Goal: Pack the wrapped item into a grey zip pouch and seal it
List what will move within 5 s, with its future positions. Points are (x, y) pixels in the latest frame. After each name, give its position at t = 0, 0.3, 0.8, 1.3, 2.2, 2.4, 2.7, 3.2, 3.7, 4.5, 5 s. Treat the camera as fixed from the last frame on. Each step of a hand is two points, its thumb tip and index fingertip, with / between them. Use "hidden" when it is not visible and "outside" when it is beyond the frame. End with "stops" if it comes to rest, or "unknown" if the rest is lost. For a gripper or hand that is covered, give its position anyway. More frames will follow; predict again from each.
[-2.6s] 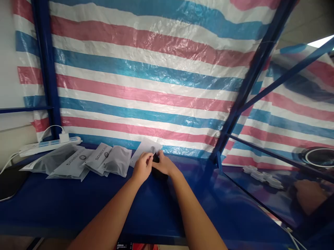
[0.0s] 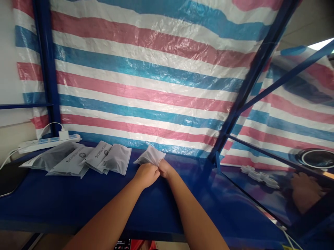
frosted grey zip pouch: (150, 156) (150, 155) (151, 156) (150, 154) (140, 150) (139, 150) (139, 151) (157, 158) (160, 158) (152, 157) (150, 160)
left hand: (156, 170)/(156, 175) (151, 166)/(150, 168) (144, 162)/(149, 157) (139, 156)/(143, 156) (155, 158)/(159, 155) (155, 157)/(156, 157) (153, 156)/(154, 158) (146, 152)/(148, 154) (150, 157)/(150, 156) (158, 169)/(162, 165) (151, 159)/(153, 158)
right hand: (148, 156)/(148, 159) (156, 160)/(156, 161) (162, 160)/(163, 156) (164, 156)/(164, 153) (155, 158)/(155, 158) (155, 159)/(155, 159) (156, 158)/(157, 159) (173, 149)/(175, 150) (175, 148)/(177, 151) (156, 151)/(152, 157) (153, 161)/(153, 167)

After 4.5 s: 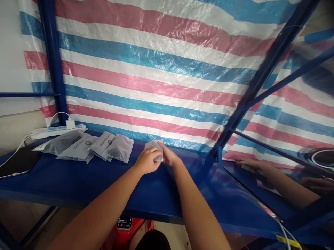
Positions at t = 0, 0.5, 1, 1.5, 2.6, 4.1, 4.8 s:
frosted grey zip pouch: (154, 148) (152, 151) (153, 149) (153, 149) (150, 163) stops
left hand: (159, 159)/(163, 156) (153, 150)/(154, 149) (151, 153)/(154, 149) (153, 157)/(155, 151) (151, 156)/(151, 154) (148, 155)/(149, 149) (148, 158)/(152, 152)
right hand: (158, 143)/(154, 149) (154, 152)/(154, 158) (154, 156)/(157, 150) (158, 156)/(156, 157) (155, 157)/(152, 160) (159, 153)/(157, 154) (163, 154)/(162, 152)

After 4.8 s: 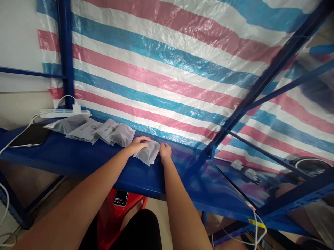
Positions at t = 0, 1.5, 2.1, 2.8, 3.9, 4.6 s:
frosted grey zip pouch: (148, 151) (148, 151) (151, 144) (151, 139) stops
left hand: (148, 146)/(152, 142) (148, 144)/(151, 142) (151, 146)/(150, 139) (150, 152)/(151, 150) (148, 148)/(147, 148) (148, 147)/(148, 149)
right hand: (161, 145)/(160, 144) (161, 145)/(162, 145) (155, 146)/(155, 145) (152, 145)/(157, 142) (149, 148)/(149, 147) (152, 147)/(152, 145)

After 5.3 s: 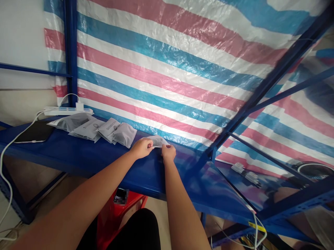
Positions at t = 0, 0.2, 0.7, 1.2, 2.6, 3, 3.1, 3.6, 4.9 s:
right hand: (164, 146)/(164, 146) (166, 146)/(166, 147) (159, 146)/(158, 148) (156, 146)/(155, 147) (165, 147)/(163, 147) (166, 147)/(166, 147) (168, 148)/(169, 147) (168, 147)/(171, 147) (166, 147)/(166, 147)

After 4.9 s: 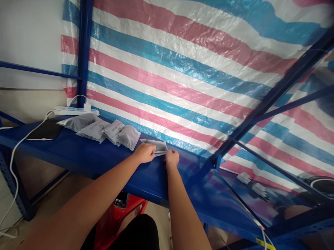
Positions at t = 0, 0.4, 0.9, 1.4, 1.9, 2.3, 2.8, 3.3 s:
left hand: (152, 153)/(153, 154) (152, 153)/(153, 154) (155, 146)/(155, 149) (150, 141)/(150, 139) (148, 145)/(153, 145) (150, 146)/(153, 147) (156, 143)/(154, 145) (157, 145)/(156, 145)
right hand: (170, 151)/(170, 151) (169, 151)/(170, 151) (157, 148)/(154, 151) (163, 147)/(161, 152) (165, 146)/(163, 149) (163, 147)/(160, 148) (161, 146)/(158, 146) (162, 145)/(159, 144)

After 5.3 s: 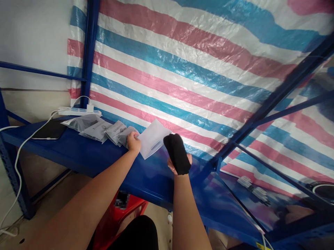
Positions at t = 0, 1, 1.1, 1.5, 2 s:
frosted grey zip pouch: (153, 138) (142, 142) (142, 142) (142, 142) (153, 146)
folded black fabric item: hidden (156, 142) (156, 143) (158, 147) (166, 150)
left hand: (135, 139)/(138, 135) (160, 145)/(157, 139) (159, 145)/(158, 140) (155, 141)/(157, 142) (149, 151)/(152, 151)

